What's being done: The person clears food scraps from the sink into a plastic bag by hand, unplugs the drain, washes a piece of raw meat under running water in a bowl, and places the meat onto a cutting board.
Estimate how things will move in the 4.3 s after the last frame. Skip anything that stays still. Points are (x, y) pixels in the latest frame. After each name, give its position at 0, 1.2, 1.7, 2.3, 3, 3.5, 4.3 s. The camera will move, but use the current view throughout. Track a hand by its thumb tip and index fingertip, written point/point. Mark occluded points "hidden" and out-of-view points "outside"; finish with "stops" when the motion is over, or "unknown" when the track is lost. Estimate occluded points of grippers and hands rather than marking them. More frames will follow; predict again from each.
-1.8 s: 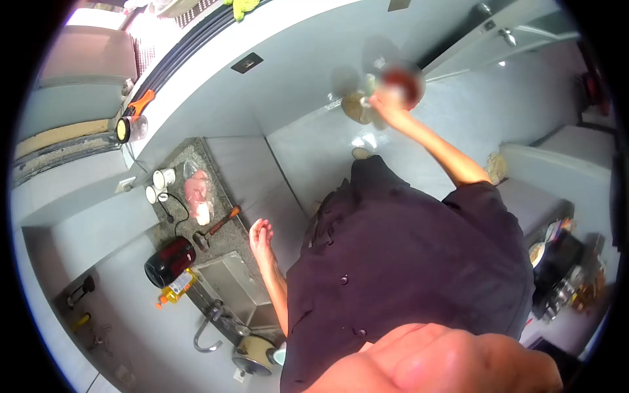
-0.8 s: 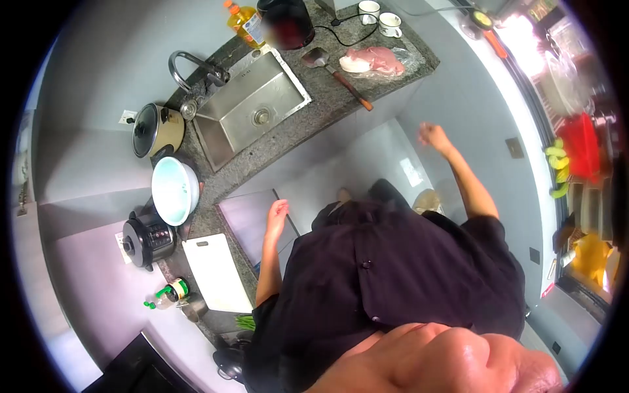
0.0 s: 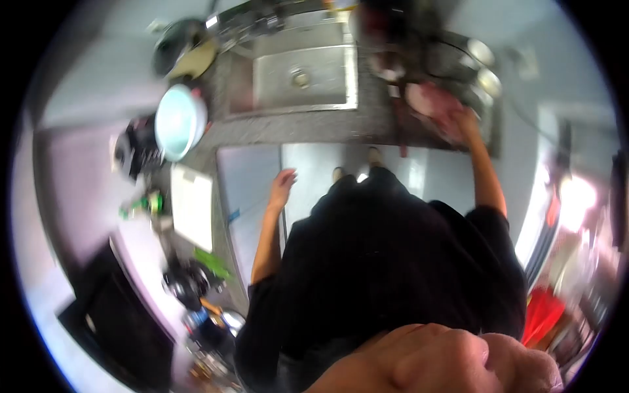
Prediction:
piece of raw meat: (435, 108) (371, 83) (264, 81) (208, 118) (185, 153) (220, 83) (267, 74)
light blue bowl: (180, 122) (195, 114) (266, 72) (286, 75) stops
left hand: (292, 176)/(294, 172) (195, 146)/(197, 141) (234, 102)/(236, 99) (183, 218)/(175, 218) (182, 215)/(177, 221) (201, 121)/(217, 114) (260, 73)/(264, 71)
right hand: (451, 114)/(456, 115) (395, 77)/(406, 63) (276, 76)/(276, 71) (206, 113)/(205, 110) (181, 148)/(181, 146) (214, 85)/(217, 80) (254, 28)/(254, 27)

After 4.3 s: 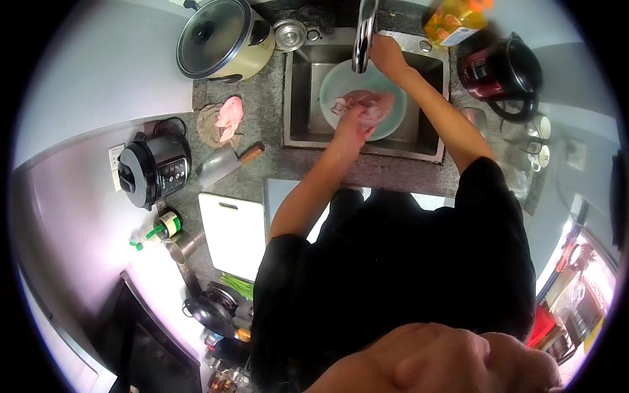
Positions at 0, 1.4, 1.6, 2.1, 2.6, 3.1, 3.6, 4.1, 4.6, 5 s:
piece of raw meat: (364, 106) (361, 110) (357, 109) (346, 114) (349, 117) (356, 109) (363, 116) (360, 112) (349, 114) (357, 116)
left hand: (364, 107)/(362, 102) (365, 104)/(364, 102) (367, 114)/(366, 108) (351, 96)/(358, 104) (348, 102)/(357, 105) (365, 104)/(372, 108) (360, 110)/(360, 109) (359, 101)/(366, 105) (345, 106)/(353, 109) (358, 105)/(367, 105)
right hand: (368, 45)/(364, 42) (368, 77)/(373, 64) (356, 101)/(351, 108) (349, 127)/(351, 121) (351, 124)/(348, 117) (352, 134)/(349, 130) (374, 107)/(369, 112) (361, 120)/(364, 118) (350, 122)/(346, 112) (359, 131)/(353, 121)

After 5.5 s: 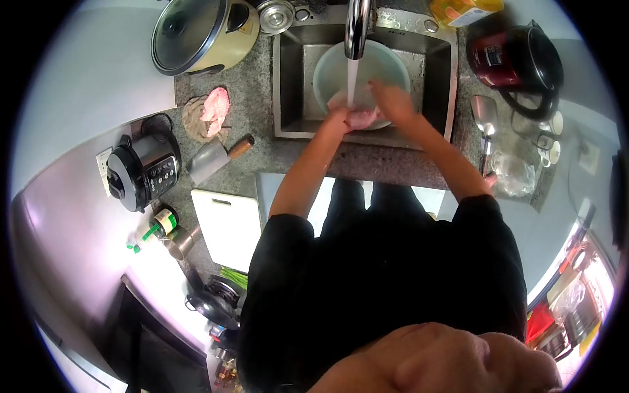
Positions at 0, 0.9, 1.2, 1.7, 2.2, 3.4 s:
piece of raw meat: (355, 112) (353, 99) (397, 134) (438, 152) (400, 108) (214, 272)
left hand: (357, 101)/(363, 101) (356, 107)/(362, 98) (392, 147)/(396, 103) (428, 187)/(464, 148) (373, 109)/(371, 96) (219, 280)/(213, 276)
right hand: (377, 94)/(372, 86) (381, 85)/(366, 100) (427, 148)/(399, 101) (432, 177)/(426, 105) (429, 132)/(416, 92) (208, 257)/(206, 259)

